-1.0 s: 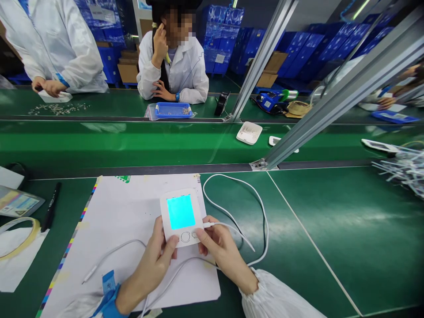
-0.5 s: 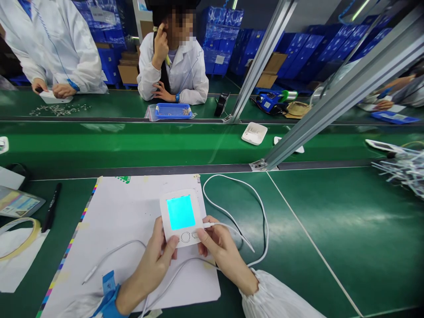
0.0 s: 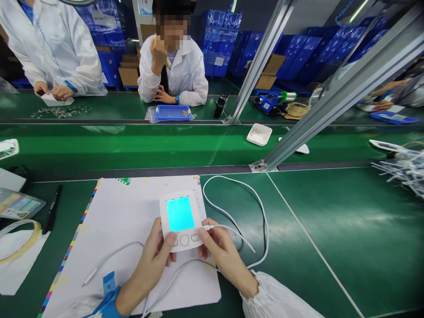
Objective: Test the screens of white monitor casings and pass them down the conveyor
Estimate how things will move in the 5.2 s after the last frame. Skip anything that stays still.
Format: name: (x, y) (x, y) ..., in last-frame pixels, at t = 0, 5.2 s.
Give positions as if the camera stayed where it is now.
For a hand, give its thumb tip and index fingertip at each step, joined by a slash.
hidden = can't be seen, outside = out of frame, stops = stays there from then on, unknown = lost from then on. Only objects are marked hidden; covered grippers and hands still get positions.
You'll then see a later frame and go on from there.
white monitor casing: (181, 220) (213, 134)
white monitor casing: (8, 148) (146, 207)
left hand: (175, 230)/(174, 225) (159, 217)/(166, 204)

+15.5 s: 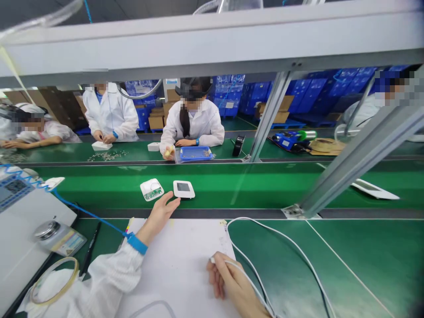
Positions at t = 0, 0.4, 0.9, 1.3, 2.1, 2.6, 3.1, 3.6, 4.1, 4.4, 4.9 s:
white monitor casing: (184, 189) (194, 183) stops
white monitor casing: (152, 189) (159, 190) (195, 252) (196, 254) (198, 247) (196, 247) stops
white power cable: (295, 246) (300, 247) (305, 252) (301, 249) (290, 244) stops
left hand: (176, 197)/(175, 193) (165, 177)/(165, 179) (191, 254)/(194, 242) (191, 257)/(192, 236) (204, 280)/(187, 244) (203, 279)/(179, 238) (202, 278)/(179, 239) (202, 280)/(181, 241) (203, 278)/(184, 243) stops
right hand: (215, 253)/(208, 274) (216, 253)/(208, 273) (220, 255)/(227, 289) (216, 259)/(226, 291) (208, 263)/(215, 269) (207, 263)/(213, 266) (206, 264)/(214, 266) stops

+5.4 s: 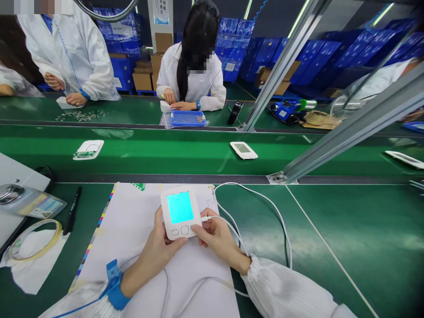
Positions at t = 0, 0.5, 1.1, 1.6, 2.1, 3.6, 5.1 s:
white monitor casing: (181, 212) (180, 212) (178, 213) (178, 213) (180, 212) (164, 204) (215, 155)
white monitor casing: (89, 149) (89, 149) (89, 149) (89, 149) (89, 149) (89, 149) (174, 220)
white power cable: (272, 202) (271, 202) (272, 202) (272, 203) (272, 202) (276, 203) (282, 206)
left hand: (187, 234)/(171, 206) (186, 230)/(170, 206) (181, 226)/(169, 207) (181, 227)/(168, 208) (175, 225)/(167, 204) (161, 195)/(161, 191) (179, 222)/(184, 210)
right hand: (191, 223)/(199, 224) (190, 224)/(198, 225) (191, 223)/(197, 228) (191, 223)/(197, 231) (193, 220)/(198, 224) (202, 216)/(205, 245) (203, 218)/(209, 247)

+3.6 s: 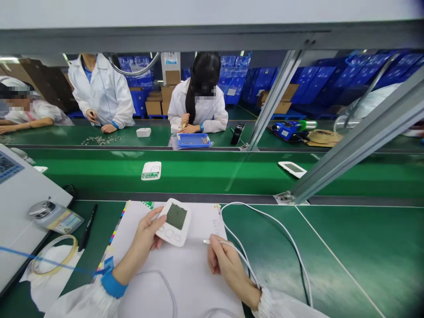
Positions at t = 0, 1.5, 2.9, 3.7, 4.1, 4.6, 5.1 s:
white monitor casing: (174, 221) (218, 177) stops
white monitor casing: (151, 170) (182, 237) (186, 236) (189, 230) stops
left hand: (171, 213)/(171, 209) (187, 241)/(192, 229) (194, 247)/(197, 241) (199, 257)/(181, 227) stops
right hand: (209, 235)/(214, 267) (211, 237)/(217, 269) (200, 246)/(205, 250) stops

